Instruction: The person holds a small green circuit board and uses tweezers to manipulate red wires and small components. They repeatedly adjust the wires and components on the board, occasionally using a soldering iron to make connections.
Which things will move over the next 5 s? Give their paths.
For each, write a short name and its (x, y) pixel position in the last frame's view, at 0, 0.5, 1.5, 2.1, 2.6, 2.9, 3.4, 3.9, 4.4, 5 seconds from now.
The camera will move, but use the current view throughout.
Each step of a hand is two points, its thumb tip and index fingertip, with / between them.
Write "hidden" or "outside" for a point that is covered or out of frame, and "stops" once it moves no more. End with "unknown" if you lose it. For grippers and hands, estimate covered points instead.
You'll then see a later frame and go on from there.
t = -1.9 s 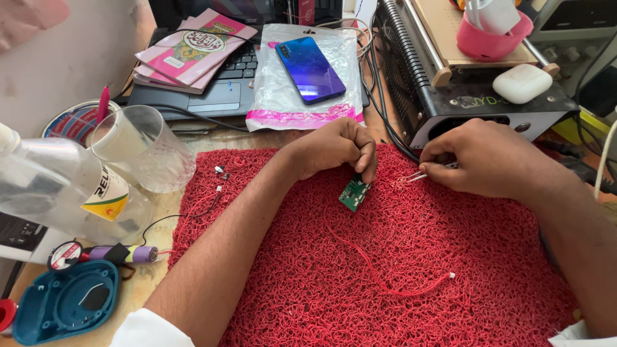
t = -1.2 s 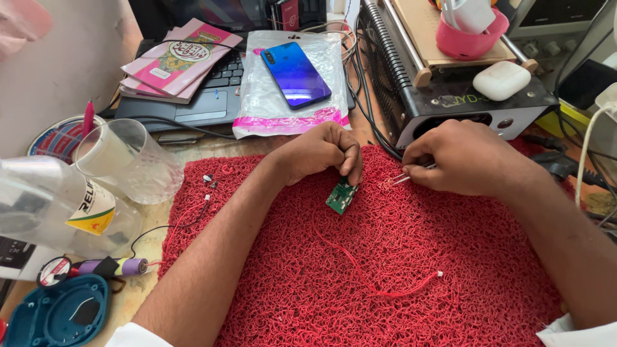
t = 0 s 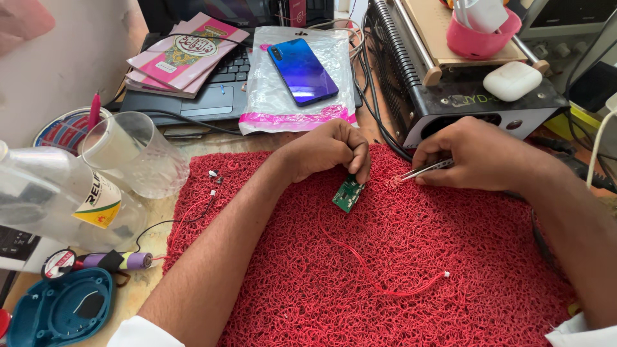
metal tweezers: (426, 170) (419, 169) (413, 173) (411, 171) (419, 171) (418, 174) (418, 174) (417, 175) (409, 185) (414, 181)
right hand: (414, 184)/(413, 166) (416, 186)/(412, 171) (416, 183)/(401, 170) (409, 181)/(399, 165) (416, 182)/(406, 166) (418, 184)/(407, 174) (417, 183)/(403, 170) (418, 184)/(404, 172) (406, 196)/(409, 189) (409, 190)/(420, 191)

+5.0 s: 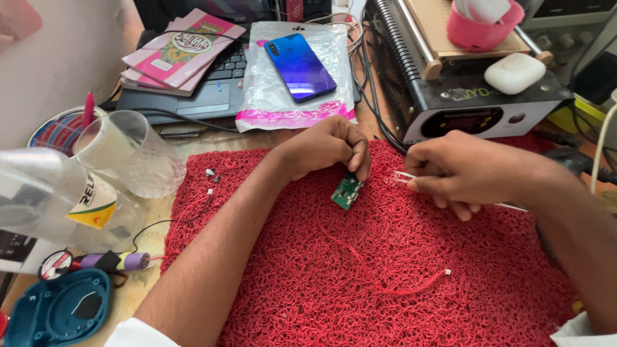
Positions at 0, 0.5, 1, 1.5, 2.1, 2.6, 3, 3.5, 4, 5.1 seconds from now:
metal tweezers: (413, 178) (411, 179) (411, 178) (414, 173) (413, 170) (408, 171) (410, 171) (407, 165) (420, 168) (424, 170)
left hand: (351, 164)/(350, 168) (350, 164)/(350, 168) (350, 164)/(350, 168) (351, 162)/(353, 167) (352, 161)/(353, 166) (352, 161)/(354, 166) (350, 161)/(352, 166) (351, 163)/(354, 167) (386, 171)/(387, 163) (389, 156)/(388, 158)
right hand: (408, 187)/(419, 188) (411, 187)/(422, 189) (413, 187)/(419, 187) (418, 180)/(421, 181) (423, 179)/(418, 173) (410, 180)/(408, 173) (415, 178)/(409, 169) (399, 170)/(408, 176) (409, 167)/(409, 172) (425, 184)/(414, 168)

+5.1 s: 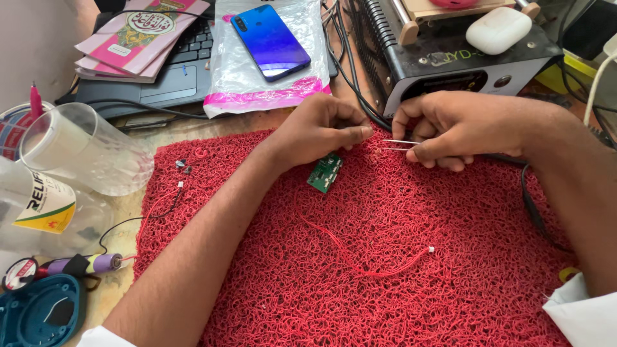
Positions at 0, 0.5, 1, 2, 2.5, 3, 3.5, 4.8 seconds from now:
metal tweezers: (407, 146) (399, 128) (387, 114) (389, 126) (374, 125) (384, 103) (378, 112) (375, 108)
left hand: (369, 134)/(369, 136) (359, 117)/(366, 126) (349, 107)/(357, 117) (345, 99)/(355, 110) (347, 102)/(360, 111) (348, 105)/(359, 113) (348, 106)/(358, 115) (345, 104)/(359, 108)
right hand: (408, 161)/(396, 145) (392, 140)/(387, 123) (385, 123)/(376, 104) (386, 138)/(371, 122) (387, 126)/(370, 123) (398, 106)/(383, 103) (401, 114)/(379, 106) (388, 108)/(376, 102)

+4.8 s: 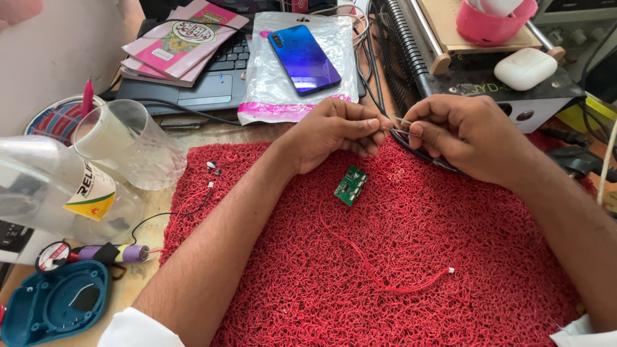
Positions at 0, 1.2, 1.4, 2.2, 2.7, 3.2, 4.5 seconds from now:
metal tweezers: (404, 127) (402, 132) (402, 132) (403, 133) (411, 150) (417, 167) (422, 168)
left hand: (375, 121)/(388, 127) (374, 121)/(386, 126) (375, 121)/(387, 128) (376, 122)/(385, 130) (376, 120)/(381, 126) (380, 123)/(375, 134) (382, 131)/(383, 135)
right hand: (417, 128)/(405, 122) (407, 143)/(402, 131) (406, 143)/(404, 133) (410, 141)/(407, 132) (412, 161)/(409, 151) (418, 178)/(417, 169) (421, 179)/(415, 167)

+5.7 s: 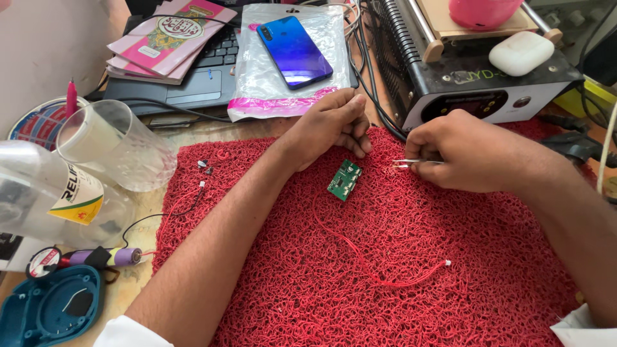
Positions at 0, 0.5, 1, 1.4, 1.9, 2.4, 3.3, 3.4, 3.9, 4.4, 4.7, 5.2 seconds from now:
metal tweezers: (412, 163) (406, 164) (408, 161) (407, 161) (408, 164) (408, 163) (397, 138) (396, 134) (405, 128) (449, 81) (414, 113) (389, 173)
left hand: (361, 94)/(362, 115) (369, 107)/(369, 121) (372, 122)/(373, 122) (370, 127)/(373, 123) (372, 128)/(376, 123) (371, 127)/(376, 123) (372, 138)/(381, 128) (371, 141)/(381, 128) (375, 141)/(381, 135) (377, 143)/(378, 139) (381, 143)/(382, 139) (382, 132)/(380, 141)
right hand: (414, 172)/(409, 160) (408, 173)/(414, 167) (409, 169)/(414, 167) (411, 167)/(414, 168) (409, 172)/(416, 169) (406, 169)/(417, 171) (396, 146)/(403, 146) (398, 143)/(405, 145) (422, 141)/(407, 131) (455, 99)/(447, 73) (434, 131)/(423, 117) (407, 178)/(385, 172)

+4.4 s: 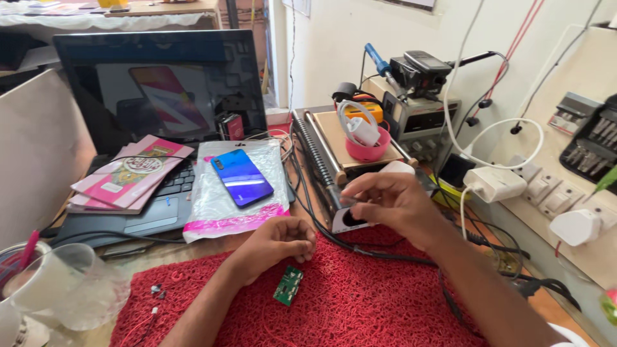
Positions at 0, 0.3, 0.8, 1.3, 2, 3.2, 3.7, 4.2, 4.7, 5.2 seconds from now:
metal tweezers: (349, 200) (331, 223) (322, 273) (327, 218) (457, 145) (370, 204) (367, 205) (378, 204) (343, 270) (353, 263)
left hand: (311, 246)/(312, 242) (314, 246)/(315, 242) (314, 237)/(314, 243) (313, 239)/(310, 247) (317, 238)/(319, 240) (313, 239)/(314, 243) (312, 240)/(313, 243) (312, 240)/(313, 243) (314, 233)/(317, 240) (285, 254)/(306, 254)
right hand: (355, 212)/(347, 195) (348, 236)/(338, 226) (337, 275)/(319, 272) (340, 227)/(332, 214) (453, 147)/(453, 139) (371, 213)/(351, 194) (378, 215)/(357, 195) (380, 210)/(369, 195) (350, 281)/(326, 268) (359, 275)/(332, 263)

